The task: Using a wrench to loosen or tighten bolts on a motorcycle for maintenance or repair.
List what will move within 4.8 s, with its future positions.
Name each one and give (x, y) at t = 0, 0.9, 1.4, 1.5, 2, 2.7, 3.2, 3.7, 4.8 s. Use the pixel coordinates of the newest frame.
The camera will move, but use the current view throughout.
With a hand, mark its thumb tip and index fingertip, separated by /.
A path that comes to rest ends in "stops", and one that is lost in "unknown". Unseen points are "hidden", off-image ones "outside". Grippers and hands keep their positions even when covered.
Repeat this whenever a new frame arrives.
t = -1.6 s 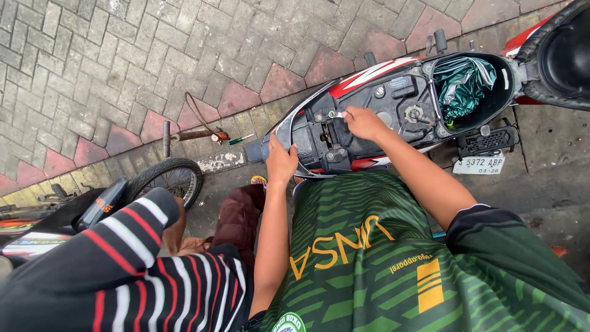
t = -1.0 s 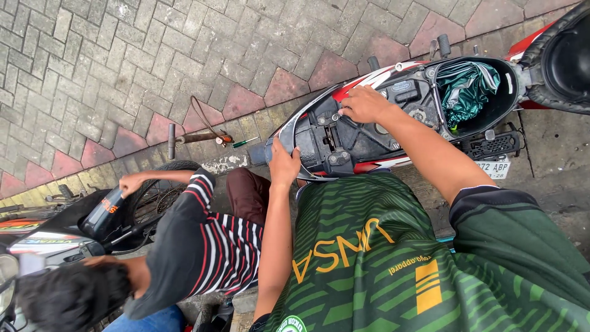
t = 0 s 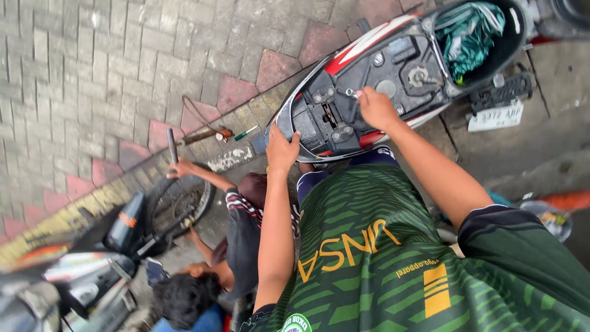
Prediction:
silver double-ended ring wrench: (380, 111) (383, 172) (369, 126) (369, 117) (369, 91) (358, 119) (365, 126) (366, 132) (365, 99)
left hand: (299, 134)/(275, 124) (291, 126)/(272, 114) (293, 126)/(272, 112) (293, 125)/(274, 111) (292, 117)/(280, 102) stops
right hand: (357, 97)/(360, 104) (389, 162)/(380, 163) (358, 119)/(357, 118) (357, 110)/(356, 109) (354, 90)/(354, 91) (359, 110)/(353, 111) (359, 118)/(356, 113) (359, 123)/(357, 117) (350, 99)/(347, 98)

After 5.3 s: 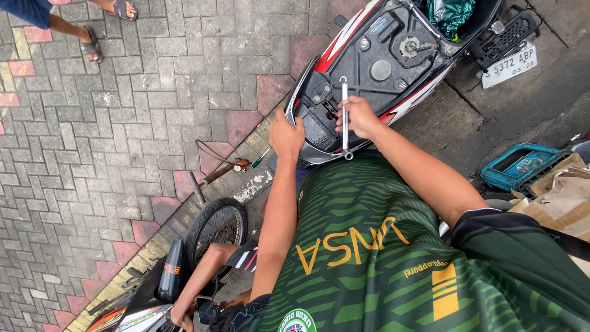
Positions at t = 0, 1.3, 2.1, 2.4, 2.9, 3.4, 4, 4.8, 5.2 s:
silver double-ended ring wrench: (346, 118) (391, 115) (366, 96) (367, 75) (366, 97) (364, 92) (367, 74) (372, 90) (368, 77)
right hand: (346, 101)/(340, 105) (387, 101)/(382, 106) (349, 91)/(352, 95) (341, 81)/(348, 82) (344, 99)/(346, 104) (341, 87)/(341, 84) (341, 82)/(341, 83) (349, 87)/(343, 85) (343, 81)/(340, 82)

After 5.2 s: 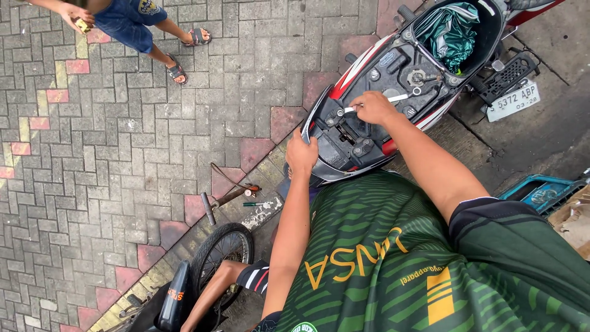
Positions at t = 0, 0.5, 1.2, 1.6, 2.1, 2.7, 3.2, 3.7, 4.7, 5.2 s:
silver double-ended ring wrench: (378, 102) (356, 143) (378, 122) (377, 119) (374, 126) (351, 142) (376, 118) (375, 124) (378, 111) (375, 129)
right hand: (355, 106)/(351, 107) (348, 120)/(347, 120) (357, 109)/(351, 102) (357, 112)/(345, 105) (350, 120)/(339, 112) (341, 120)/(336, 108) (348, 115)/(339, 113) (346, 119)/(339, 116) (346, 112)/(341, 115) (347, 117)/(341, 115)

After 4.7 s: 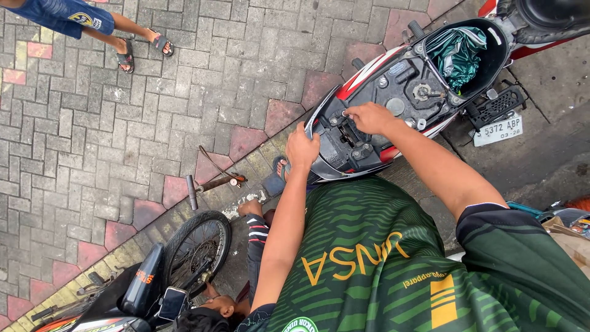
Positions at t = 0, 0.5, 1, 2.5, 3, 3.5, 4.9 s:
silver double-ended ring wrench: (383, 118) (377, 135) (383, 119) (383, 102) (368, 134) (380, 112) (363, 143)

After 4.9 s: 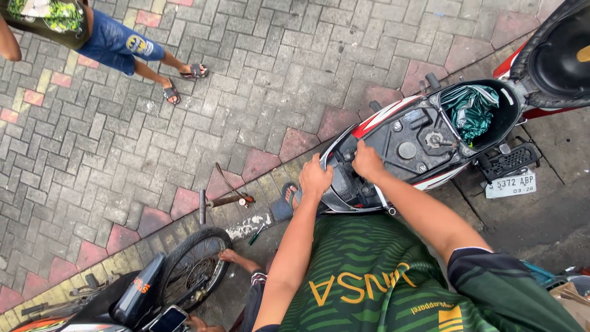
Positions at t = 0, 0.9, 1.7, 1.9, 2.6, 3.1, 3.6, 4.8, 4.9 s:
silver double-ended ring wrench: (375, 180) (385, 184) (391, 180) (389, 179) (399, 151) (386, 130) (377, 122) (385, 132) (385, 129)
right hand: (357, 154)/(360, 152) (368, 170)/(370, 170) (371, 164)/(370, 163) (368, 165)/(369, 164) (361, 155)/(362, 153) stops

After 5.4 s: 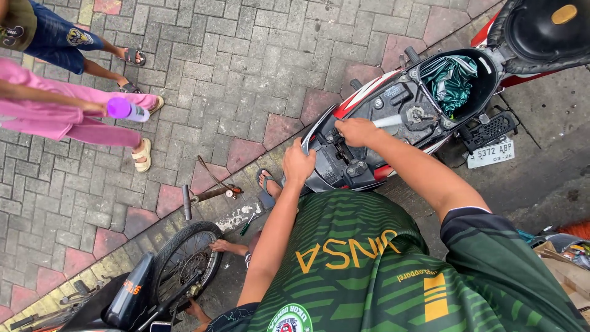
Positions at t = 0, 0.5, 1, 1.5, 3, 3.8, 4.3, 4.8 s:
silver double-ended ring wrench: (377, 124) (367, 148) (375, 118) (369, 113) (367, 112) (375, 140) (364, 152) (382, 136)

